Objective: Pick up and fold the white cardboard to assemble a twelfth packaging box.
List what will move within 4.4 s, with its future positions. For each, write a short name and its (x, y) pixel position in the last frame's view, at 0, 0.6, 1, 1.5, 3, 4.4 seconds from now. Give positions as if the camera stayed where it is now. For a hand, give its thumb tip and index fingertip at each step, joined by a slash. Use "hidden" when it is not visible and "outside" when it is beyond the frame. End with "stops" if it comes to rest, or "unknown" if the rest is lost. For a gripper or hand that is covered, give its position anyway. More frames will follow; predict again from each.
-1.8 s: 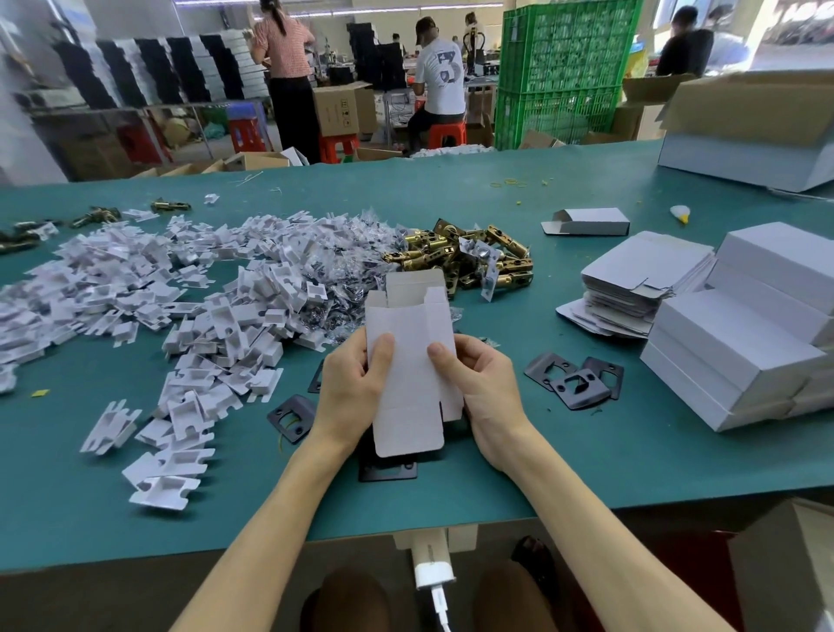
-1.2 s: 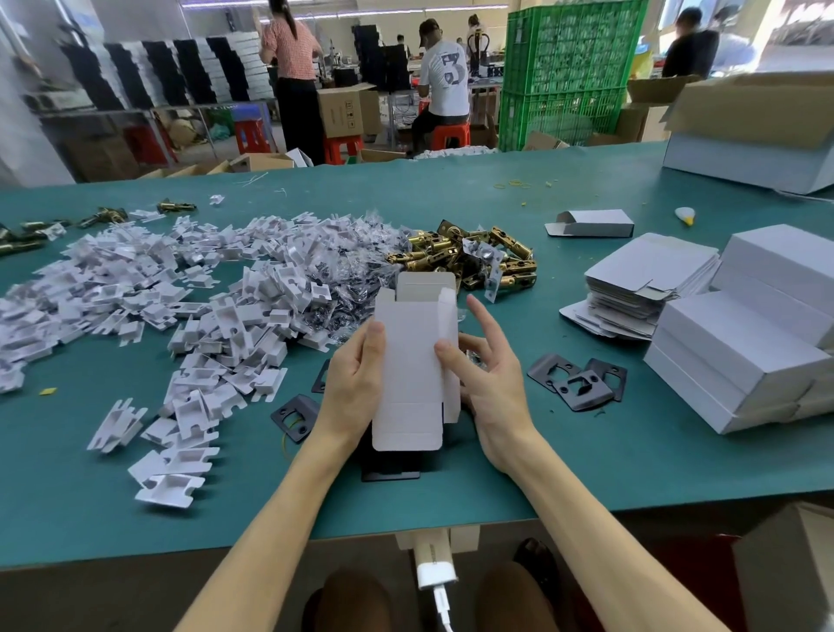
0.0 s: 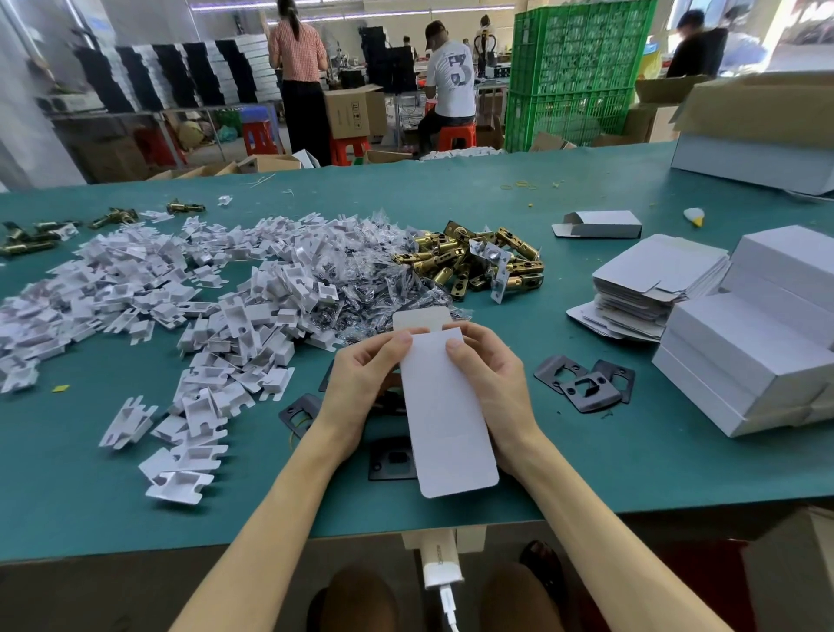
white cardboard packaging box: (443, 401) (446, 407) (393, 350) (450, 343) (447, 351) (348, 302)
left hand: (407, 334)/(425, 334) (412, 340)/(424, 318) (339, 319)/(306, 287) (375, 320)/(378, 336) (439, 371)/(403, 296) (363, 297)/(374, 297)
right hand: (449, 343)/(447, 332) (449, 342)/(453, 326) (428, 358)/(428, 336) (479, 328)/(476, 333) (454, 343)/(455, 346) (460, 344)/(462, 333)

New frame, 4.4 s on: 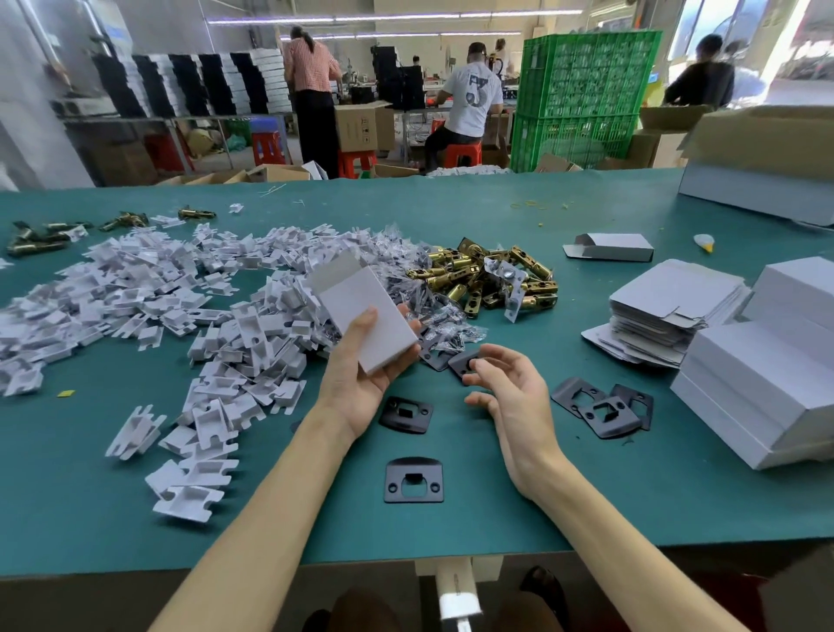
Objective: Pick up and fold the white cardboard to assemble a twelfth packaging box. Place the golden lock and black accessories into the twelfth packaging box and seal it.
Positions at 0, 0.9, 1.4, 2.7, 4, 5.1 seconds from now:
white cardboard packaging box: (366, 315) (373, 315) (385, 314) (441, 337) (454, 351) (409, 317)
clear bag of black screws: hidden (498, 362) (498, 362) (498, 362) hidden (528, 370)
left hand: (382, 311)/(392, 311) (389, 307)/(395, 306) (400, 311)/(409, 309) (445, 362)/(451, 341) (462, 379)/(460, 357) (423, 333)/(416, 318)
right hand: (478, 362)/(479, 350) (514, 309)/(516, 280) (505, 314)/(520, 299) (523, 246)/(532, 258) (432, 298)/(457, 313) (507, 376)/(516, 355)

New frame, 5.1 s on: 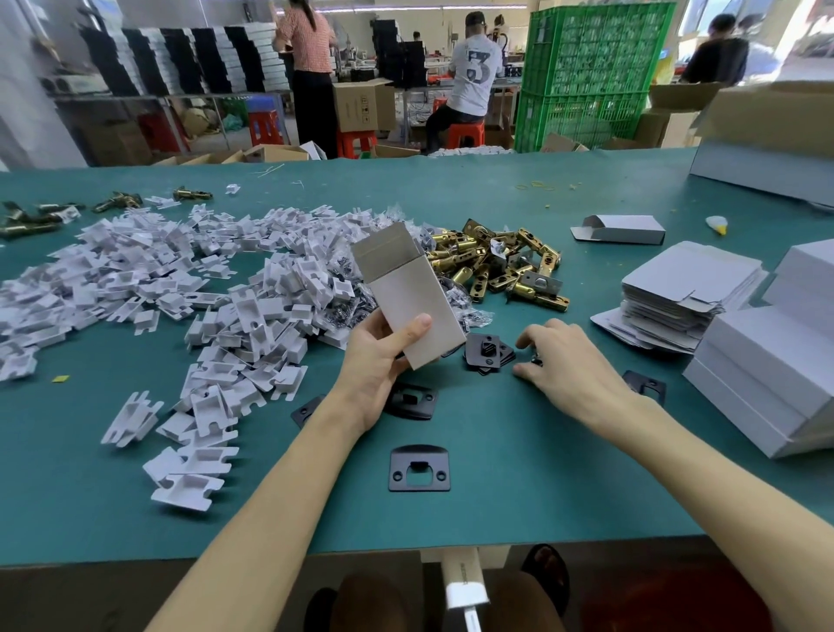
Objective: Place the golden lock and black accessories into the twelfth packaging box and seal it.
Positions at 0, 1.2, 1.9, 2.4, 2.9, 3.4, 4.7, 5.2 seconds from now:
white cardboard packaging box: (412, 302) (454, 336) (459, 344) (456, 331) (447, 324) (454, 327) (446, 322) (446, 322)
clear bag of black screws: (536, 357) hidden hidden hidden (532, 369) (475, 254) hidden hidden
black metal strike plate: (483, 351) (483, 351) (505, 361) (505, 343) (493, 355) stops
left hand: (426, 319)/(419, 303) (456, 367)/(455, 335) (461, 372)/(464, 336) (462, 361)/(461, 331) (446, 344)/(442, 321) (452, 354)/(446, 322) (438, 333)/(435, 316) (438, 335)/(434, 316)
right hand: (513, 363)/(522, 342) (494, 362)/(512, 324) (489, 368)/(502, 356) (507, 360)/(506, 339) (521, 372)/(539, 360) (487, 248)/(481, 233) (478, 363)/(481, 330) (491, 352)/(481, 328)

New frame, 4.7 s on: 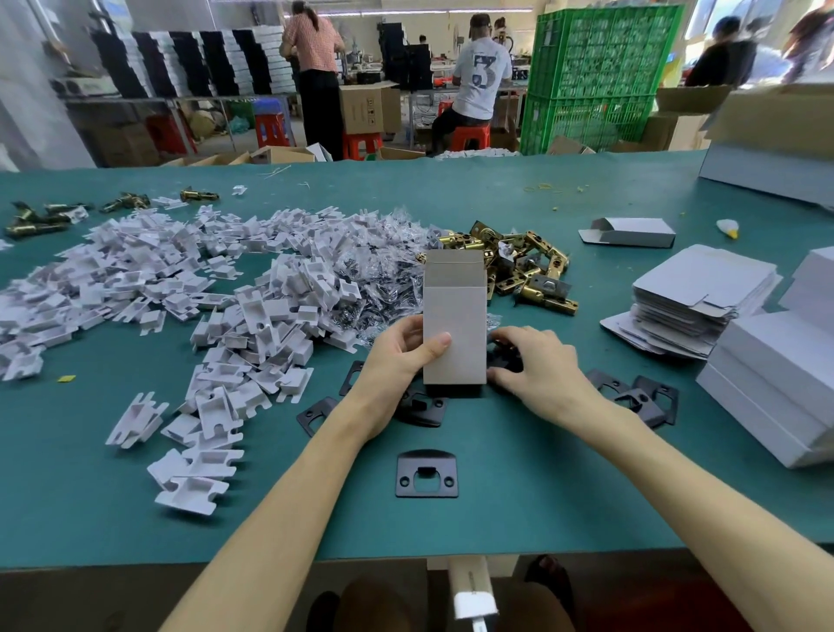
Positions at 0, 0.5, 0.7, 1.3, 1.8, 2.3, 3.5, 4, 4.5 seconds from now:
white cardboard packaging box: (455, 326) (455, 326) (457, 328) (460, 342) (455, 328) (459, 333) (466, 371) (464, 364) (453, 348)
black metal strike plate: (503, 354) (506, 360) (504, 359) (516, 336) (508, 272) (480, 268) hidden hidden hidden
left hand: (447, 337)/(443, 319) (446, 338)/(442, 319) (454, 347)/(447, 323) (465, 373)/(465, 345) (453, 349)/(448, 327) (451, 335)/(451, 320) (460, 335)/(471, 344) (453, 330)/(462, 345) (434, 320)/(456, 339)
right hand: (487, 368)/(490, 333) (501, 356)/(490, 331) (496, 368)/(485, 334) (516, 323)/(518, 323) (519, 264)/(517, 248) (490, 251)/(477, 240) (484, 286)/(495, 321) (500, 277)/(489, 299) (458, 247)/(462, 290)

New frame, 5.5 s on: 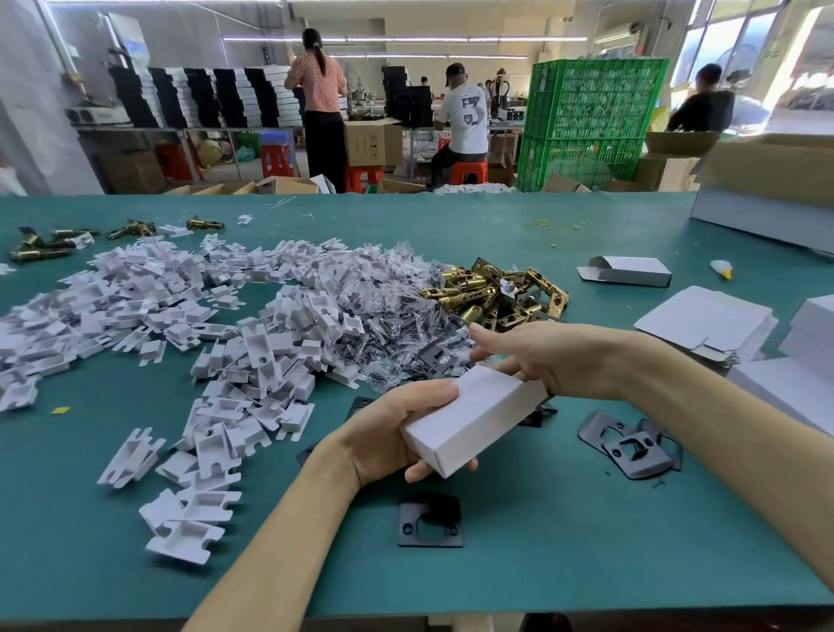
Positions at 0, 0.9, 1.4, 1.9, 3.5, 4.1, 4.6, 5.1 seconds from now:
white cardboard packaging box: (474, 416) (486, 431) (487, 449) (496, 443) (489, 407) (479, 378) (446, 352) (460, 368)
white plastic insert: hidden hidden hidden hidden hidden (304, 324) (336, 313) (456, 290)
left hand: (464, 392)/(489, 400) (485, 406)/(509, 398) (488, 418)/(512, 404) (495, 420)/(520, 404) (486, 400)/(492, 399) (464, 396)/(468, 364) (432, 381)/(446, 374) (474, 388)/(482, 364)
right hand: (466, 323)/(466, 357) (470, 330)/(474, 382) (466, 347)/(462, 401) (466, 339)/(469, 386) (451, 317)/(444, 290) (315, 373)/(304, 352) (348, 319)/(345, 285) (473, 289)/(469, 267)

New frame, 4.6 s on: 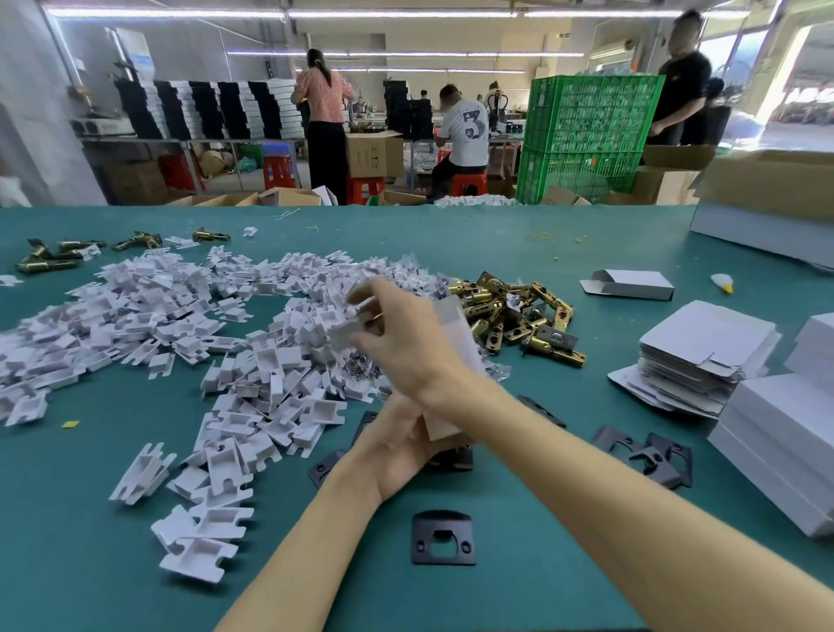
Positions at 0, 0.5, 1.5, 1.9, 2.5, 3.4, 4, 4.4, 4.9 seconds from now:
white cardboard packaging box: (452, 365) (468, 382) (443, 363) (454, 369) (464, 375) (485, 393) (402, 344) (398, 343) (457, 367)
white plastic insert: (347, 327) (465, 305) hidden hidden hidden hidden hidden hidden hidden
black metal strike plate: (542, 412) (542, 412) (542, 412) (537, 411) (513, 299) hidden hidden hidden hidden
clear bag of black screws: hidden hidden hidden hidden hidden hidden (473, 377) (461, 393) (477, 372)
left hand: (439, 394)/(452, 387) (483, 402)/(490, 378) (460, 380)/(472, 358) (466, 389)/(473, 363) (476, 398)/(484, 370) (488, 435)/(493, 396) (426, 361)/(415, 341) (424, 365)/(413, 343) (469, 410)/(464, 375)
right hand: (358, 333)/(355, 300) (482, 304)/(477, 283) (511, 390)/(527, 388) (520, 411)/(532, 385) (506, 285)/(505, 275) (483, 343)/(454, 349) (476, 374)/(468, 358) (455, 399)/(464, 372) (509, 412)/(501, 408)

